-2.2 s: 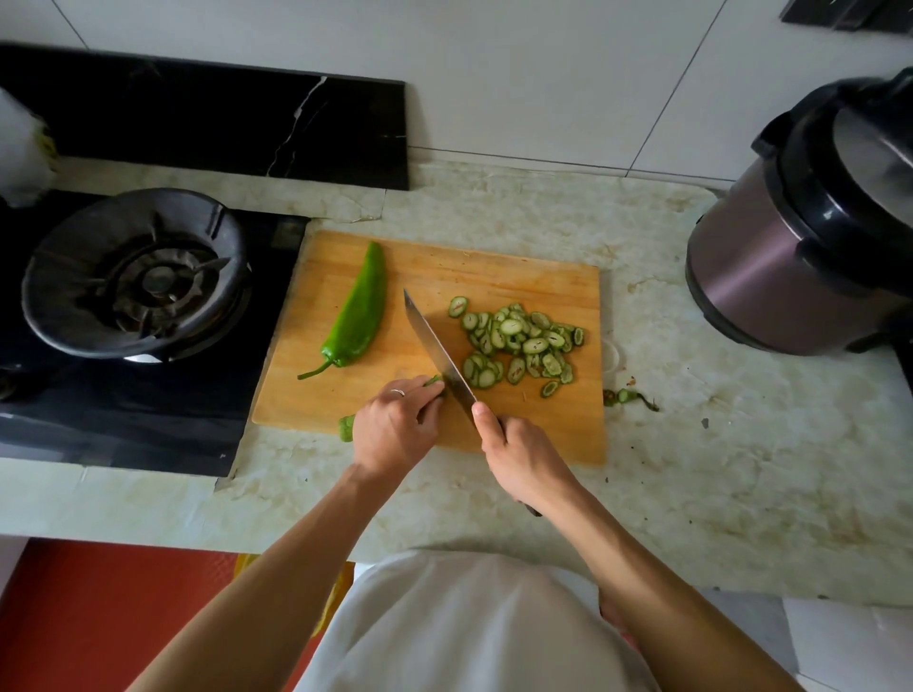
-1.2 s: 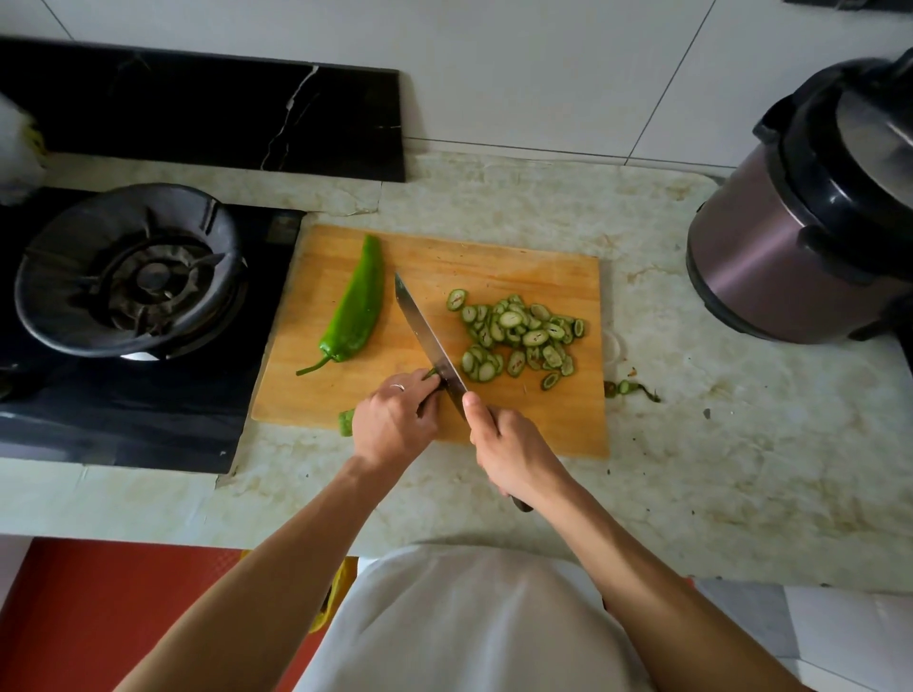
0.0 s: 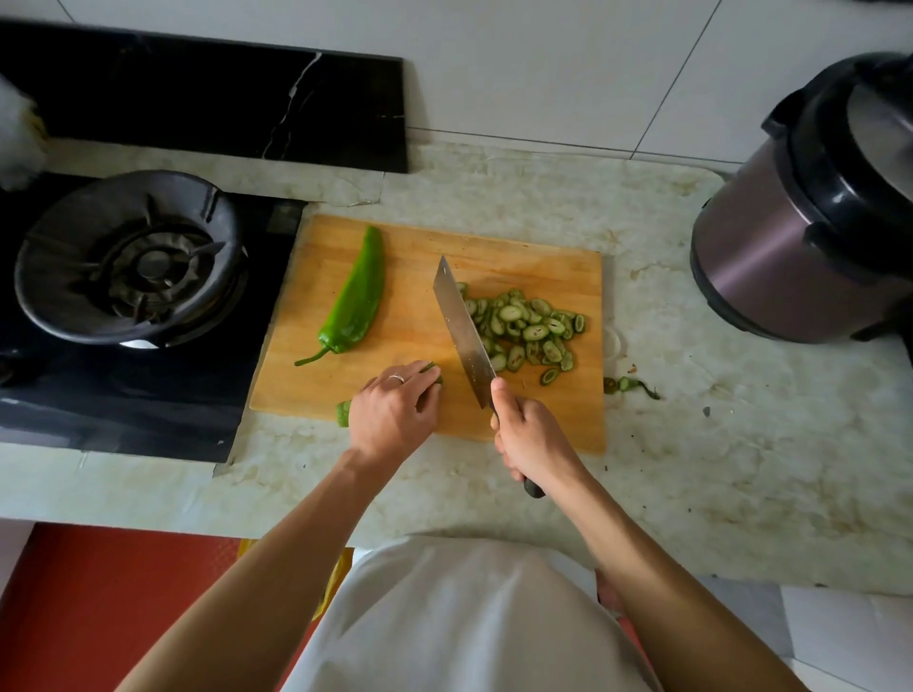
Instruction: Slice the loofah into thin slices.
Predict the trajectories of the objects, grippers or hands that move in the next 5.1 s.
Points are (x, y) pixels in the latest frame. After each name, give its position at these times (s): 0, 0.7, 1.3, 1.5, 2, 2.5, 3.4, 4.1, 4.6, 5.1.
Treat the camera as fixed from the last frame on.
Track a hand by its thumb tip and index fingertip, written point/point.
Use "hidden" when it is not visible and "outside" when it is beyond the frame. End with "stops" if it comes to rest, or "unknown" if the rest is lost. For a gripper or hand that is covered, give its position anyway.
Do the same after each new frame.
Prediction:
kitchen cleaver with black handle: (475, 360) (459, 372) (451, 362) (454, 371) (476, 359) (459, 373) (454, 364) (460, 377) (455, 375) (451, 371)
right hand: (494, 376)/(499, 430) (486, 396)/(497, 451) (470, 385)/(474, 427) (476, 397)/(487, 452) (496, 376)/(499, 428) (483, 394)/(495, 451) (473, 383)/(476, 437) (481, 401)/(489, 456) (476, 397)/(491, 454) (474, 401)/(489, 457)

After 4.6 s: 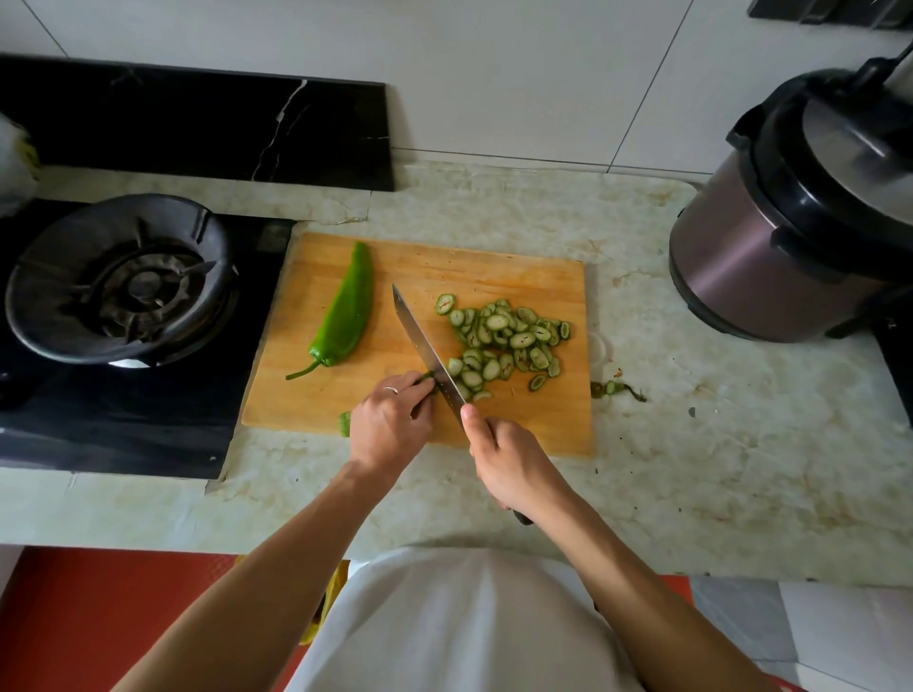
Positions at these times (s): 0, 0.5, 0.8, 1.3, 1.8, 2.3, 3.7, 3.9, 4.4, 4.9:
right hand: (465, 404)/(482, 459) (463, 408)/(480, 462) (466, 387)/(468, 435) (467, 397)/(477, 453) (452, 389)/(464, 447) (459, 396)/(468, 448) (459, 408)/(467, 454) (460, 386)/(466, 441) (468, 401)/(479, 458) (454, 392)/(467, 452)

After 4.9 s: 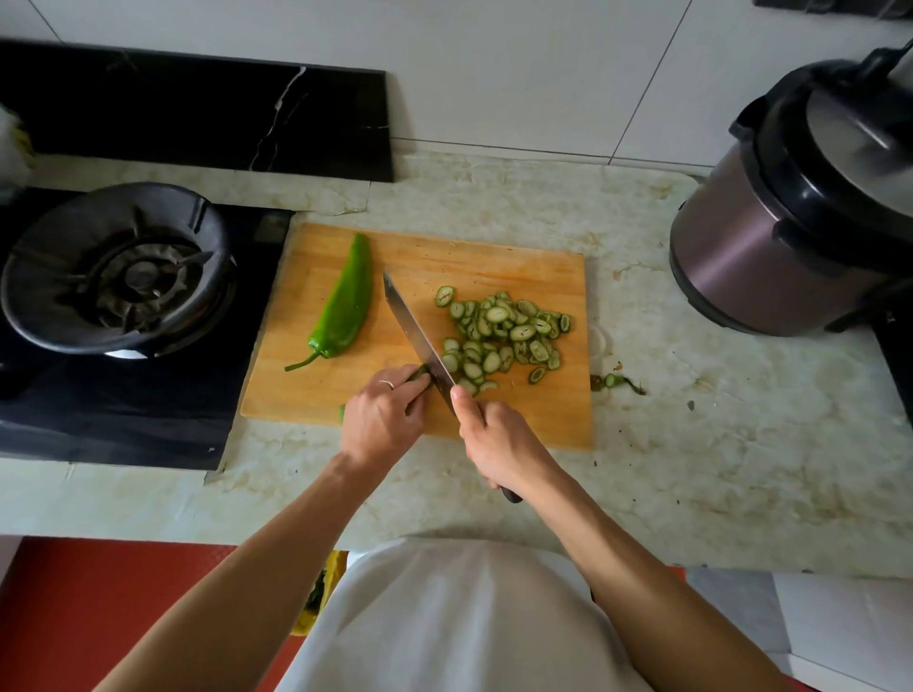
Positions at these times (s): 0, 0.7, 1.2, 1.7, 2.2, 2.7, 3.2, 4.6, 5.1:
kitchen cleaver with black handle: (435, 367) (442, 364) (438, 372) (432, 365) (431, 370) (465, 366) (452, 376) (456, 380) (445, 372)
right hand: (454, 383)/(467, 444) (460, 377)/(463, 432) (463, 392)/(470, 442) (451, 383)/(460, 440) (450, 391)/(459, 447) (484, 383)/(491, 439) (477, 396)/(487, 453) (481, 401)/(492, 460) (469, 391)/(471, 437)

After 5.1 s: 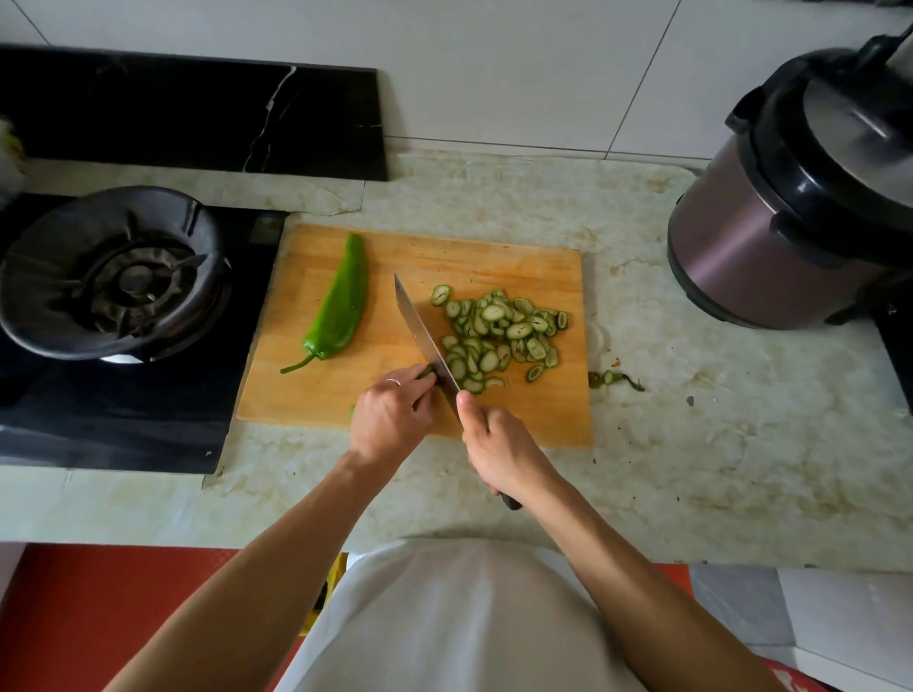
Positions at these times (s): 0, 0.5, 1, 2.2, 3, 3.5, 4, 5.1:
right hand: (465, 391)/(468, 437) (474, 393)/(459, 428) (490, 396)/(492, 441) (470, 389)/(474, 432) (483, 403)/(486, 448) (473, 403)/(475, 439) (483, 390)/(477, 431) (464, 391)/(470, 435)

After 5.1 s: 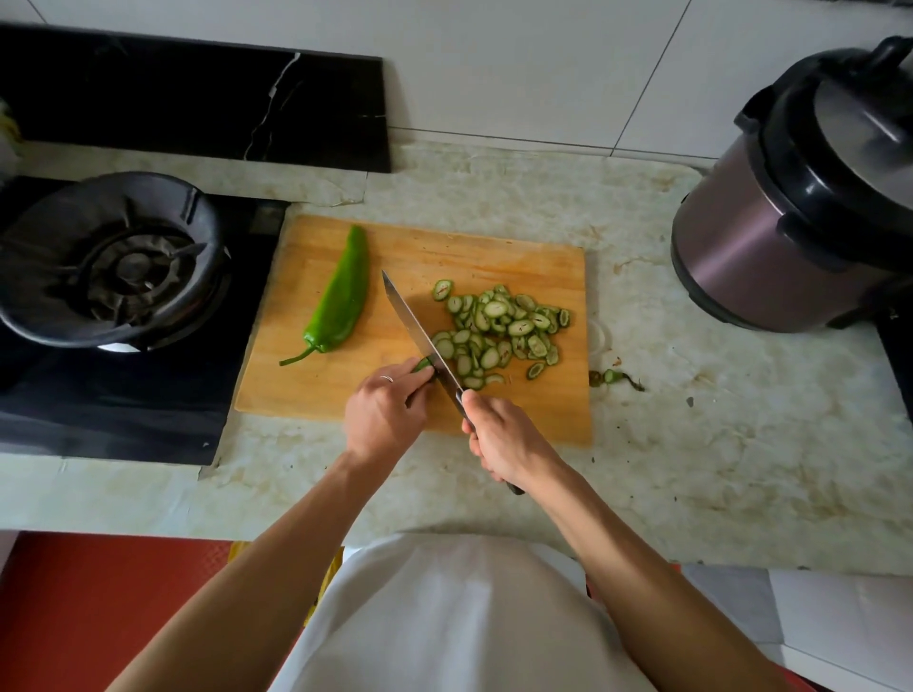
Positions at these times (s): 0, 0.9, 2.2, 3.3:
right hand: (465, 388)/(470, 432) (479, 395)/(481, 441) (473, 385)/(472, 427) (481, 426)/(466, 432)

